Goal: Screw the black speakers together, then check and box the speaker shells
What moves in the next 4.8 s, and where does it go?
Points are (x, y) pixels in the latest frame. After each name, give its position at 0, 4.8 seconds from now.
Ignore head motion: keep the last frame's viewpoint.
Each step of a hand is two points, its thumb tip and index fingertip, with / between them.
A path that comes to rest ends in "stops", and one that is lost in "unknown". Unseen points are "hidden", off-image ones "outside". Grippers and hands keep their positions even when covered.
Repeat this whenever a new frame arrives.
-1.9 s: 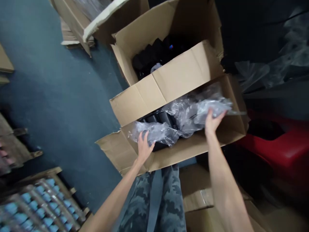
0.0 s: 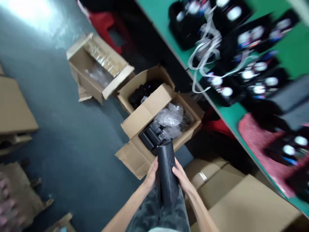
pair of black speaker shells: (167, 173) outside

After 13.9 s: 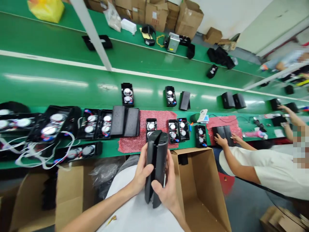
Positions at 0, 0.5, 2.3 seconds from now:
black speaker shell: (151, 166) (160, 139) hidden
black speaker shell: (160, 169) (167, 137) hidden
left hand: (150, 165)/(151, 144) (160, 130)/(152, 126) (114, 166)/(113, 164)
right hand: (152, 183)/(167, 153) (162, 145)/(167, 124) (123, 184)/(126, 182)

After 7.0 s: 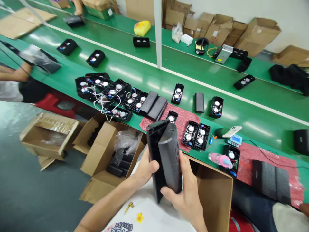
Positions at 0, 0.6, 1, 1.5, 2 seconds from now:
pair of black speaker shells: (165, 160) (172, 151) (175, 146) (176, 137) (178, 129)
left hand: (156, 165)/(163, 143) (168, 161)/(172, 134) (174, 158)/(173, 133) (177, 144)/(174, 131) (175, 119)/(178, 117)
right hand: (163, 188)/(180, 153) (167, 170)/(183, 146) (169, 164)/(186, 143) (169, 155)/(186, 136) (184, 134)/(181, 131)

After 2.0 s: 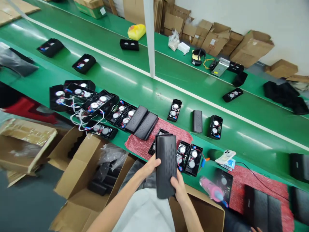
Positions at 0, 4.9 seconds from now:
pair of black speaker shells: (166, 166) (195, 149)
left hand: (161, 160)/(167, 149) outside

